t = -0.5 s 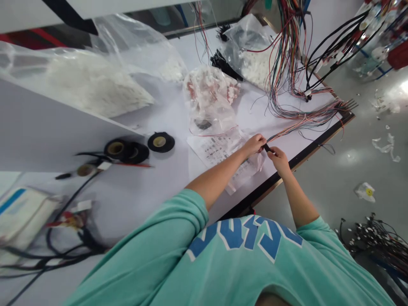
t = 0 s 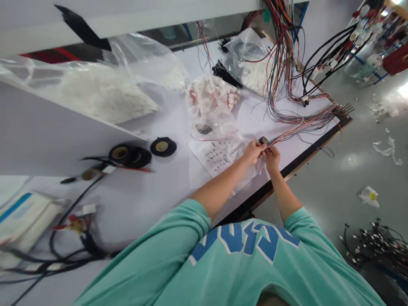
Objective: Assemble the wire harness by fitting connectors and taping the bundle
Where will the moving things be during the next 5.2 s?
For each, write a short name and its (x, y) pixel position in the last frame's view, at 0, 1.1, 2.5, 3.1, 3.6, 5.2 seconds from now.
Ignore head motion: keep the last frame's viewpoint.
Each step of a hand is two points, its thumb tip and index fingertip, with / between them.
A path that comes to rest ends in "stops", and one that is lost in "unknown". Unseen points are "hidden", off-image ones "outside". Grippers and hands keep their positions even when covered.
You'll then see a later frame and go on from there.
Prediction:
small black tape roll: (263, 142) (267, 146) (276, 165) (186, 158) (188, 161) (188, 161)
black-taped wire harness: (265, 147) (267, 143) (263, 141) (201, 195) (199, 195) hidden
left hand: (268, 145)/(264, 147) (267, 148)/(267, 146) (263, 145)/(263, 143) (124, 248)/(114, 249) (55, 275)/(77, 261) (158, 232)/(157, 227)
right hand: (263, 147)/(261, 148) (264, 150)/(261, 141) (275, 166)/(271, 165) (188, 162)/(182, 147) (95, 270)/(109, 262) unknown

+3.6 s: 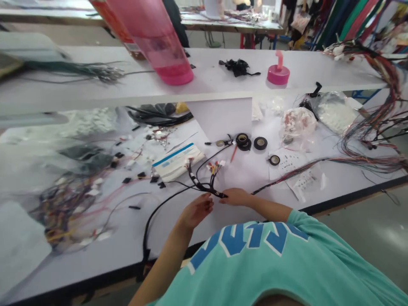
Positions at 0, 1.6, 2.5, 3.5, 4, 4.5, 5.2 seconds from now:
black-taped wire harness: (261, 188) hidden (387, 196) stops
large bunch of multicolored wires: (392, 89) (392, 89) (392, 89) outside outside outside outside
untaped wire bundle with connectors: hidden hidden hidden hidden hidden (407, 110) (379, 147)
left hand: (207, 194)/(210, 192) (260, 196)/(254, 193) (259, 196)/(258, 194) (250, 195)/(249, 196) (302, 165)/(301, 165) (407, 101)/(393, 101) (351, 147)/(344, 143)

